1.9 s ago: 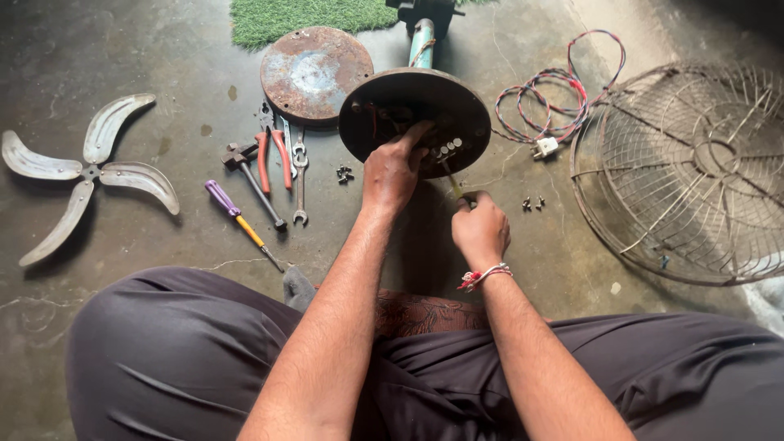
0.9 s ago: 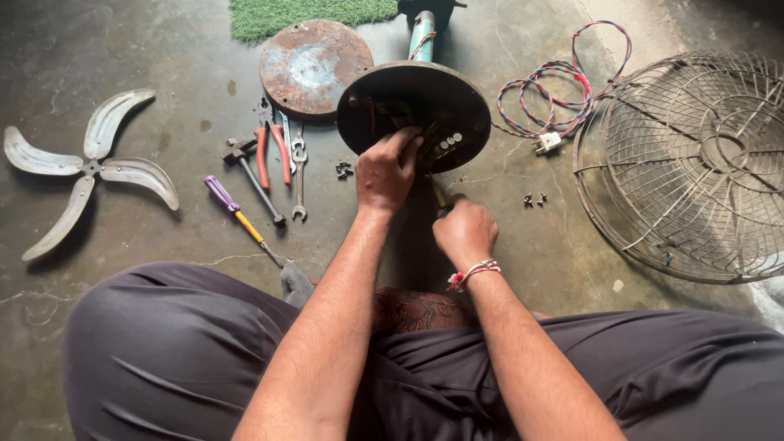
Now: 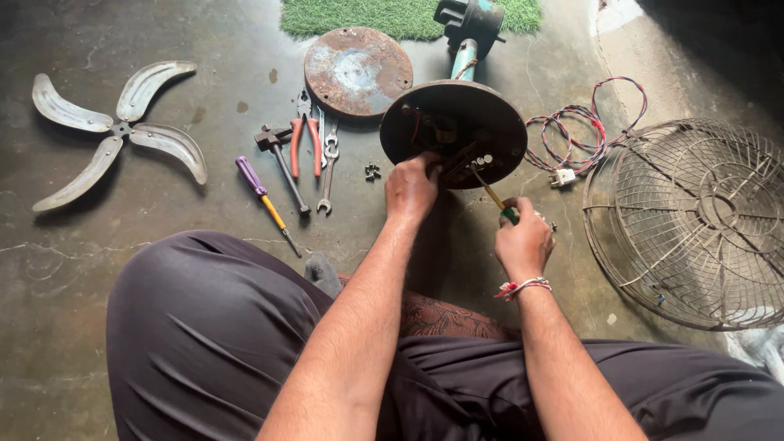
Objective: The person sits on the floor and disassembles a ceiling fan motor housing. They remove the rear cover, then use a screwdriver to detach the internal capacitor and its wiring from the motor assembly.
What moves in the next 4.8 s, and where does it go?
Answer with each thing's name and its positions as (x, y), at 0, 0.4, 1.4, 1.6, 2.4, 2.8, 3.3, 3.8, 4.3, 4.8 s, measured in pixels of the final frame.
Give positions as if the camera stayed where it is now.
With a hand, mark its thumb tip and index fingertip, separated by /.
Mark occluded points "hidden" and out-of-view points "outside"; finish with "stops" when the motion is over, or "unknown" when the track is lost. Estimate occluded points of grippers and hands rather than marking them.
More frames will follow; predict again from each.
green-handled screwdriver with yellow shaft: (497, 201) (497, 201) (481, 197) (485, 198) (487, 203) (480, 202) (479, 203) (481, 224) (487, 212) (488, 212)
left hand: (439, 166)/(438, 156) (459, 172)/(446, 156) (447, 163)/(443, 156) (449, 164)/(443, 156) (479, 172)/(454, 147) (476, 158)/(456, 149) (475, 161)/(453, 147) (479, 172)/(452, 147) (467, 171)/(452, 158) (471, 182)/(447, 153)
right hand: (503, 217)/(510, 205) (498, 218)/(506, 209) (467, 216)/(483, 206) (470, 215)/(485, 206) (475, 220)/(488, 212) (472, 222)/(483, 213) (471, 223)/(480, 216) (492, 241)/(490, 233) (482, 229)/(497, 221) (479, 227)/(497, 220)

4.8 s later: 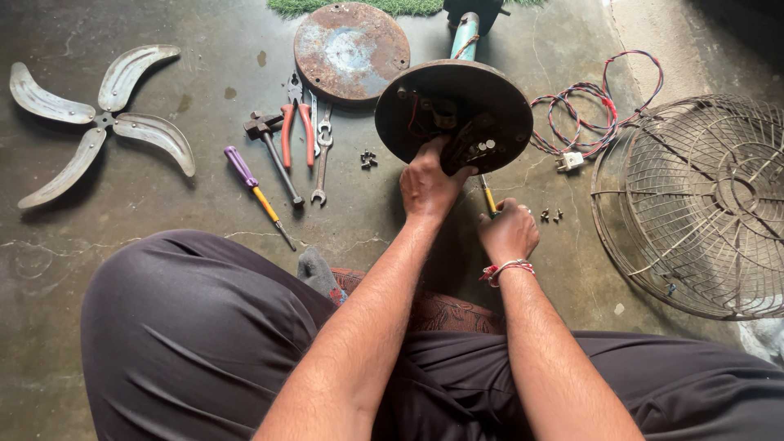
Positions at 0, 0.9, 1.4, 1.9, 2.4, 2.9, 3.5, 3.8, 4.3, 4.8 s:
green-handled screwdriver with yellow shaft: (490, 202) (492, 201) hidden hidden hidden (498, 233) hidden hidden hidden hidden
left hand: (472, 171)/(445, 140) (470, 167)/(449, 131) (461, 177)/(439, 157) (460, 169)/(442, 161) (472, 164)/(440, 136) (456, 145)/(454, 130) (449, 141)/(449, 134) (451, 143)/(451, 137) (449, 143)/(445, 139) (446, 148)/(446, 141)
right hand: (482, 217)/(501, 209) (479, 211)/(496, 201) (482, 186)/(487, 180) (478, 184)/(483, 178) (488, 153)/(480, 140) (472, 149)/(472, 133) (475, 152)/(471, 140) (476, 150)/(470, 140) (472, 161)/(468, 150) (466, 161)/(461, 152)

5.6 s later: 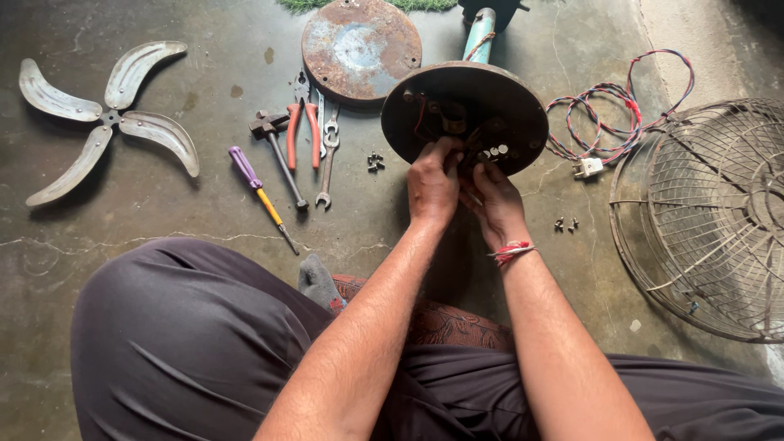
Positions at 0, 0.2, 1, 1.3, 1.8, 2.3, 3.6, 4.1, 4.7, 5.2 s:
left hand: (453, 154)/(457, 143) (454, 154)/(457, 144) (452, 162)/(449, 156) (449, 164)/(449, 159) (449, 164)/(450, 158) (464, 164)/(463, 149) (460, 160)/(456, 157) (459, 158)/(455, 152) (459, 162)/(456, 158) (448, 164)/(449, 159)
right hand: (480, 166)/(474, 156) (482, 166)/(473, 159) (474, 177)/(470, 165) (472, 177)/(468, 168) (478, 183)/(473, 167) (492, 174)/(487, 167) (490, 168)/(480, 166) (487, 174)/(480, 165) (482, 183)/(478, 168) (473, 182)/(471, 180)

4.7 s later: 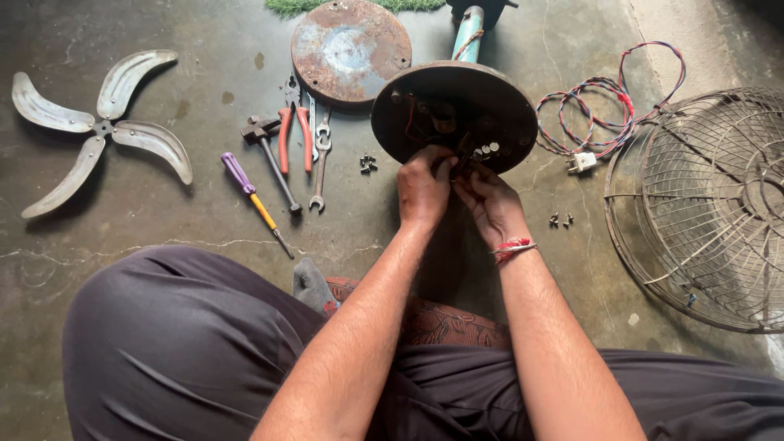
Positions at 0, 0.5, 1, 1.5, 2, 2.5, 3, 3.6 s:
left hand: (450, 159)/(446, 155) (439, 161)/(439, 156) (436, 164)/(435, 160) (451, 186)/(447, 182) (441, 185)/(432, 183) (428, 192)/(426, 171) (439, 188)/(430, 175) (439, 166)/(437, 169)
right hand: (475, 178)/(471, 164) (466, 178)/(464, 176) (475, 177)/(468, 173) (470, 182)/(472, 176) (479, 206)/(482, 191) (488, 201)/(490, 163) (480, 194)/(470, 163) (481, 186)/(483, 162)

